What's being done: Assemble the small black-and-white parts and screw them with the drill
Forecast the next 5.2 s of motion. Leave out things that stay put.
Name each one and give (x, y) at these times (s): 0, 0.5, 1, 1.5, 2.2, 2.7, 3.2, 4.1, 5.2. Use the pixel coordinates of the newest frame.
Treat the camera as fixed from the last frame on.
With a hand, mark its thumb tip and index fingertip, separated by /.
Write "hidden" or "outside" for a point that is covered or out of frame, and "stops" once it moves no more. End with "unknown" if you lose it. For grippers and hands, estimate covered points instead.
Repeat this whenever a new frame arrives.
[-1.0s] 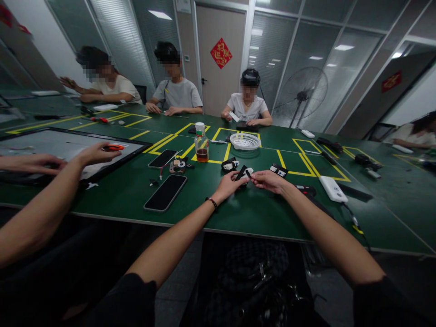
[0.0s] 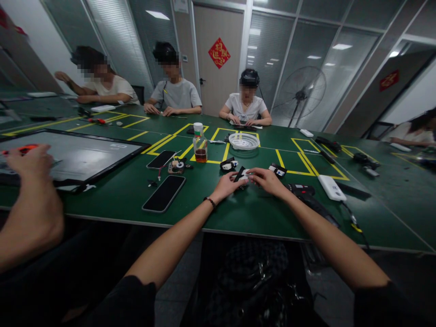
left hand: (248, 181)/(242, 174) (250, 186)/(242, 174) (248, 188)/(242, 173) (248, 189)/(241, 172) (248, 186)/(245, 173) (248, 185)/(243, 173) (249, 187)/(244, 176) (243, 172)/(241, 172) (246, 177)/(241, 172)
right hand: (253, 177)/(247, 174) (250, 175)/(243, 175) (245, 184)/(244, 185) (246, 184)/(246, 185) (248, 182)/(247, 186) (247, 181)/(242, 179) (250, 183)/(247, 182) (253, 177)/(252, 176) (252, 178)/(252, 179)

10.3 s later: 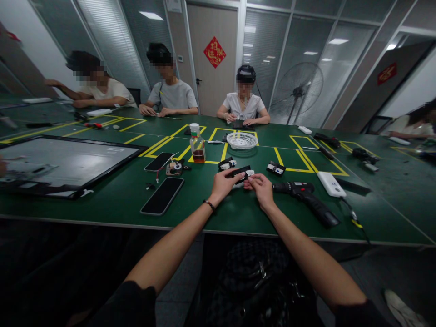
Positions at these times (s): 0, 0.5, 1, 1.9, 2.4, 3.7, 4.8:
right hand: (251, 179)/(253, 178) (251, 179)/(253, 179) (252, 180)/(253, 179) (250, 180)/(251, 179) (257, 172)/(255, 172) (249, 177)/(247, 176) (248, 181)/(249, 179)

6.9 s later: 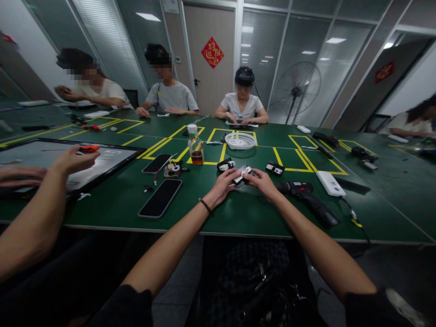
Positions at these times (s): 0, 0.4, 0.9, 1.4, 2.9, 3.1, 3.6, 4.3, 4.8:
black-and-white plastic part: (242, 176) (242, 180) (241, 178) (247, 179) (246, 175) (250, 170) (247, 165) (251, 165) (251, 165)
black-and-white plastic part: (225, 164) (225, 164) (225, 164) (225, 164) (225, 164) (225, 164) (225, 164) (236, 170) (249, 176)
left hand: (239, 172)/(240, 170) (241, 174)/(243, 175) (240, 174)/(241, 173) (245, 179)/(243, 171) (246, 179)/(242, 169) (240, 173)/(238, 166) (227, 166)/(216, 161) (236, 168)/(237, 172) (251, 176)/(254, 177)
right hand: (246, 175)/(245, 171) (246, 176)/(245, 175) (244, 176)/(244, 172) (251, 180)/(248, 172) (250, 174)/(250, 170) (252, 168)/(254, 162) (245, 167)/(249, 161) (247, 163)/(248, 156) (252, 173)/(251, 164)

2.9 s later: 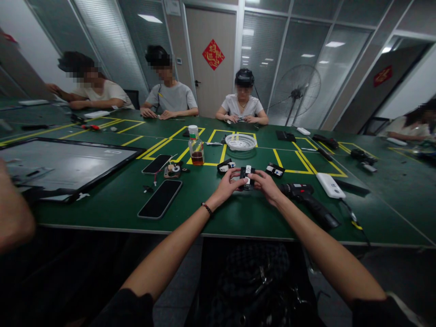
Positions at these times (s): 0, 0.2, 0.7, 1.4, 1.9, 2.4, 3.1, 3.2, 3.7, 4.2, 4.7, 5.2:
black-and-white plastic part: (247, 177) (251, 171) (247, 167) (252, 167) stops
black-and-white plastic part: (226, 165) (226, 165) (225, 165) (236, 171) (250, 178) (248, 179) (238, 174) stops
black cordless drill: (305, 194) (305, 194) (305, 194) (305, 194) (305, 194) (305, 194) (306, 194) (306, 194) (307, 195) (326, 197) (305, 203) (306, 202)
left hand: (247, 180)/(243, 171) (241, 174)/(238, 168) (227, 167)/(217, 162) (237, 170)/(238, 173) (252, 178)/(254, 178) (252, 183)/(253, 181) (238, 172)/(243, 172) (238, 172)/(243, 174) (237, 173)/(243, 176) (237, 172)/(243, 176) (238, 173)/(245, 179) (239, 174)/(240, 174)
right hand: (251, 175)/(251, 172) (253, 169)/(255, 164) (246, 168)/(250, 162) (248, 165)/(249, 157) (253, 174)/(252, 166) (250, 178)/(249, 169) (302, 197)/(311, 187) (303, 201)/(312, 193) (309, 205)/(312, 200) (321, 200)/(314, 187) (303, 205)/(293, 198) (303, 203)/(294, 196)

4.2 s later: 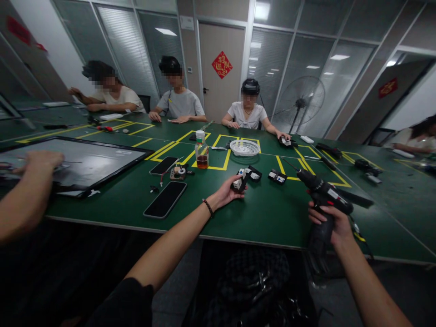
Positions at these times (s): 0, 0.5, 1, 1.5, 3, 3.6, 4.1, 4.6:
black cordless drill: (326, 204) (306, 210) (307, 208) (301, 210) stops
left hand: (240, 176)/(245, 181) (241, 178)/(247, 183) (242, 179)/(243, 178) (244, 184)/(238, 176) stops
right hand: (322, 207)/(314, 194) (303, 211)/(294, 204) (304, 210)/(295, 203) (298, 213)/(290, 207) (296, 214)/(289, 212) (295, 213)/(292, 219) (297, 213)/(293, 215) (299, 214)/(291, 209)

